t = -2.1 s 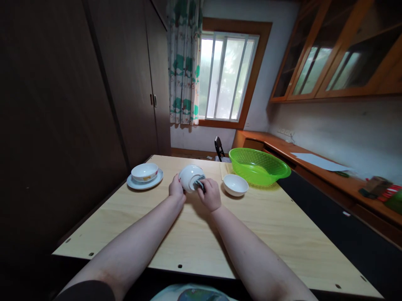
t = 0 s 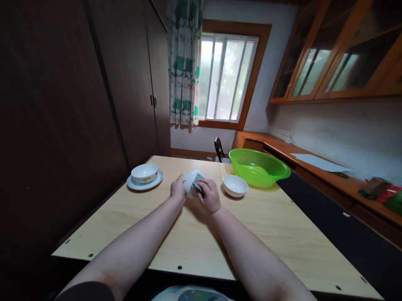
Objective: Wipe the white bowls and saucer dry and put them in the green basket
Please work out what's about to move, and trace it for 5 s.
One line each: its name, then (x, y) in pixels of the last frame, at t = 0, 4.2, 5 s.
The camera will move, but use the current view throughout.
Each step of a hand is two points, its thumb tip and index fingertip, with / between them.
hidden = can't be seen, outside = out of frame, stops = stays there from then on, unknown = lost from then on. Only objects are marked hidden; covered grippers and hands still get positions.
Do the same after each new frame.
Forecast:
right hand: (199, 190)/(195, 183) (204, 183)/(203, 180) (204, 183)/(203, 180)

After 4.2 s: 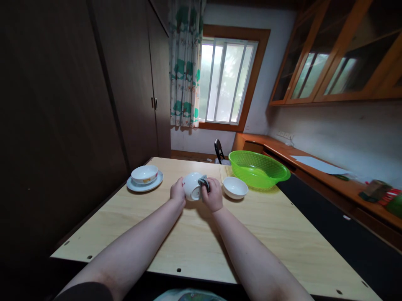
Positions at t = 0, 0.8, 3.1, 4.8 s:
gray-blue wiping cloth: (203, 182) (204, 182) (197, 184) (212, 182)

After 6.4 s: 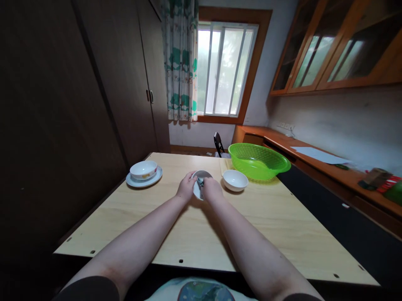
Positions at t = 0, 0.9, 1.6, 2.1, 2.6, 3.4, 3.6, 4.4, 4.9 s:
white ceramic bowl: (201, 184) (202, 186) (193, 178) (182, 173) (191, 174) (236, 172) (236, 174) stops
gray-blue wiping cloth: (201, 182) (202, 181) (200, 182) (201, 197) (201, 197) (201, 197) (201, 197) (200, 195) (204, 195)
white bowl with floral pattern: (143, 171) (143, 171) (143, 171) (143, 171) (143, 171) (143, 171) (143, 171) (143, 171) (162, 170)
left hand: (197, 176)/(198, 172) (199, 179)/(200, 173) (186, 171)/(186, 170) (171, 170)/(174, 170) unknown
right hand: (203, 184)/(203, 184) (202, 182)/(198, 177) (203, 182)/(200, 183) (203, 182)/(202, 175) (193, 184)/(193, 186) (236, 180)/(235, 182) (234, 181)/(233, 185) (207, 200)/(204, 191) (202, 204)/(204, 201)

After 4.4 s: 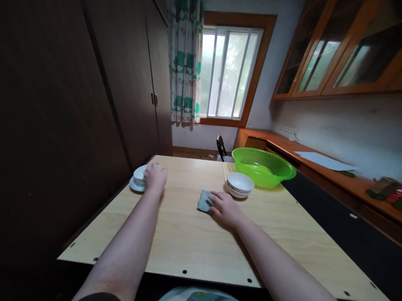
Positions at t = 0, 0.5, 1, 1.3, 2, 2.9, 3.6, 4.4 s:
gray-blue wiping cloth: (205, 201) (208, 202) (208, 198) (209, 195) (199, 194) (204, 186) (213, 185) (212, 186)
white bowl with floral pattern: (143, 176) (163, 175) (181, 175) (190, 174) (205, 178) (203, 181) (210, 180) (208, 183)
right hand: (211, 207)/(208, 197) (205, 210)/(207, 207) (208, 206)/(206, 198) (214, 199)/(208, 193) (194, 202)/(194, 186) (201, 192)/(199, 193) (207, 182)/(207, 181) (206, 185)/(209, 182)

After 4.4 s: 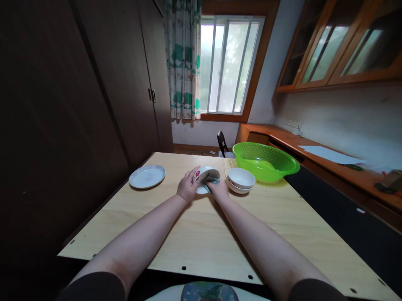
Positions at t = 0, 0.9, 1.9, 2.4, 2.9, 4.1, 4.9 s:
left hand: (199, 178)/(199, 167) (203, 186)/(196, 164) (198, 181)/(197, 167) (201, 183)/(201, 170) (201, 183)/(202, 170) (203, 185)/(197, 166) (197, 182)/(197, 168)

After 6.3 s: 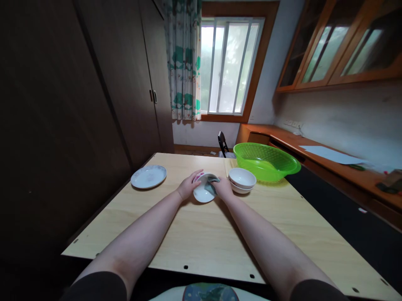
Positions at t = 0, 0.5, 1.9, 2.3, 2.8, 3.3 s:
right hand: (210, 181)/(211, 182) (207, 181)/(209, 181) (211, 180)/(210, 181) (208, 179)/(209, 180) (208, 181)/(212, 178) (216, 175)/(219, 174)

